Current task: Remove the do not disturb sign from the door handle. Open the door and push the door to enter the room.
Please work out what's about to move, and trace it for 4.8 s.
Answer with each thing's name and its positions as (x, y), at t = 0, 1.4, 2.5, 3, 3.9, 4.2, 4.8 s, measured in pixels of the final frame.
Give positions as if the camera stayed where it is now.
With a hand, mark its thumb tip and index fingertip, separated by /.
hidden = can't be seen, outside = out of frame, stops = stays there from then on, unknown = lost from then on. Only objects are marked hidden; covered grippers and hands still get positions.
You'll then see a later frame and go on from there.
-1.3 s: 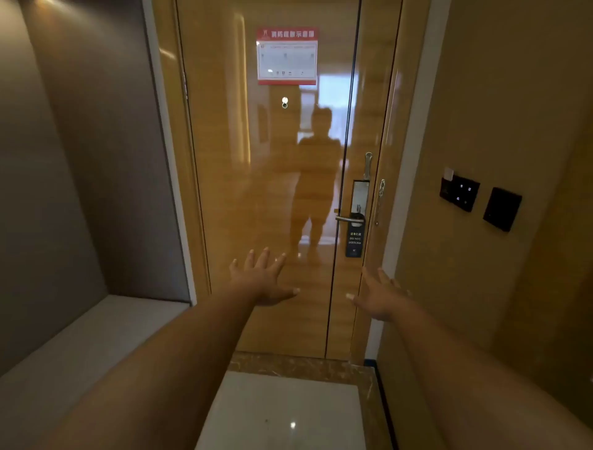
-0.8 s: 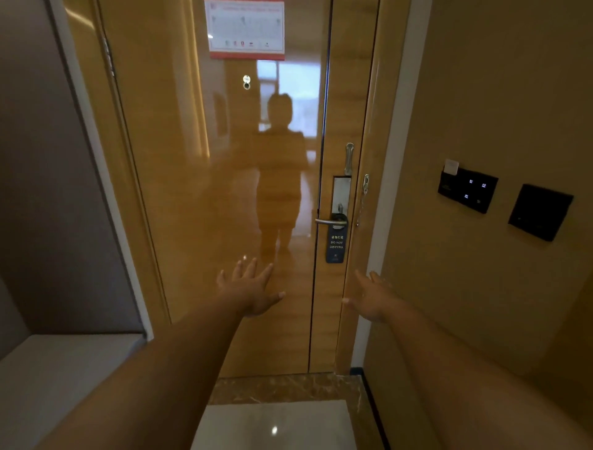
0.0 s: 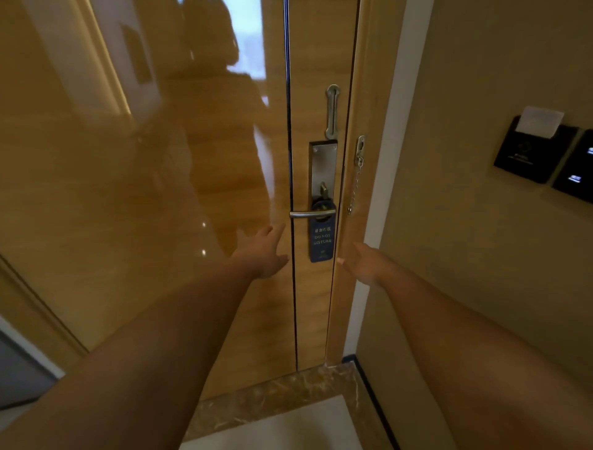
dark do not disturb sign: (322, 234) (334, 244) (373, 273) (364, 261) (358, 268) (373, 311) outside
wooden door with lever handles: (185, 186) (185, 186) (221, 186) (225, 203) (208, 196) (202, 217) (161, 273)
left hand: (288, 255)/(282, 219) (302, 208)/(294, 219) (329, 222)/(320, 220) (327, 229)/(324, 231) (343, 270)/(334, 271) (326, 302)/(324, 307) outside/(233, 399)
right hand: (337, 256)/(347, 243) (329, 221)/(333, 217) (377, 246)/(377, 245) (370, 233)/(368, 231) (365, 235)/(359, 236) (380, 276)/(374, 274) outside

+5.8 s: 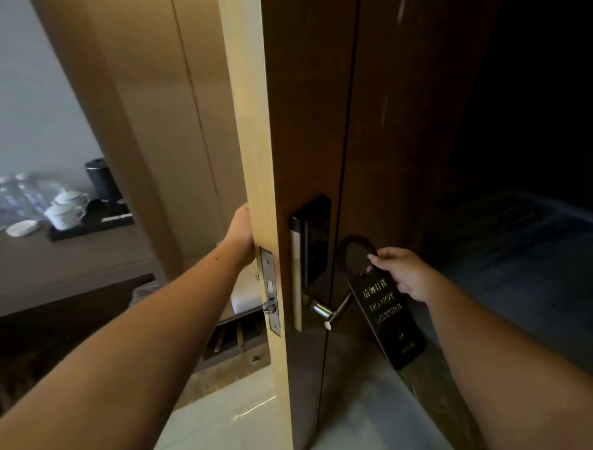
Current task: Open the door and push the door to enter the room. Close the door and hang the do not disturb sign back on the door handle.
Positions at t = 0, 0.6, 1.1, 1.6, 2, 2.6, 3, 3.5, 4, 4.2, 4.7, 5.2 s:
dark do not disturb sign: (383, 306) (350, 288) (319, 300) (258, 338) (278, 301) (283, 315) (283, 315) (283, 315) (283, 315) (283, 315) hidden hidden
wooden door with lever handles: (334, 204) (322, 189) (312, 187) (302, 188) (305, 191) (318, 214) (297, 230) (317, 243) (365, 277) (408, 296) (529, 304) (573, 224)
left hand: (262, 207)/(273, 211) (188, 162)/(218, 184) (191, 167)/(211, 172) (189, 179)/(212, 186) (189, 179)/(214, 184) (205, 169)/(224, 176) (212, 172)/(238, 184) (259, 189)/(256, 174) (391, 240)/(335, 182) (436, 256)/(385, 190) outside/(591, 268) (589, 366)/outside
right hand: (369, 258)/(368, 264) (332, 253)/(327, 256) (304, 264)/(302, 265) (280, 299)/(276, 302) (279, 277)/(281, 274) (322, 239)/(317, 244) (313, 269)/(314, 262) (353, 314)/(360, 296) (414, 354)/(407, 347) (452, 368)/(445, 361) outside outside

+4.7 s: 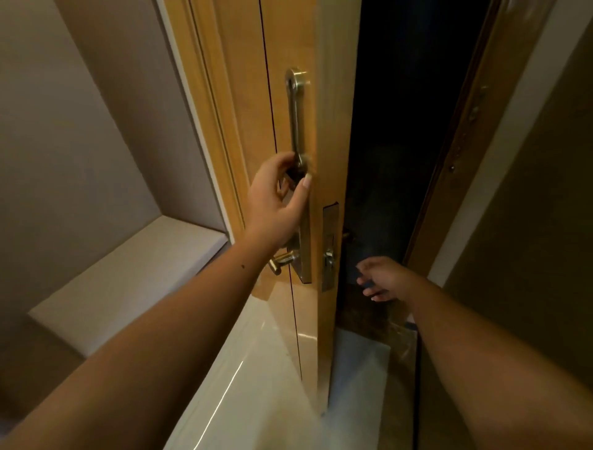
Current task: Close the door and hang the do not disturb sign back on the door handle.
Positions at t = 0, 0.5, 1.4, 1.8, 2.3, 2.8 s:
wooden door with lever handles: (283, 190) (307, 137) (346, 115) (360, 112) (369, 110) (370, 100)
left hand: (307, 176)/(299, 153) (343, 216)/(349, 201) (404, 190)/(400, 186) (429, 178)/(412, 178) (434, 165)/(410, 173) (434, 164)/(411, 172)
right hand: (362, 265)/(355, 267) (404, 236)/(405, 236) (408, 179)/(406, 181) (431, 179)/(429, 186) (443, 183)/(441, 185) (452, 170)/(451, 172)

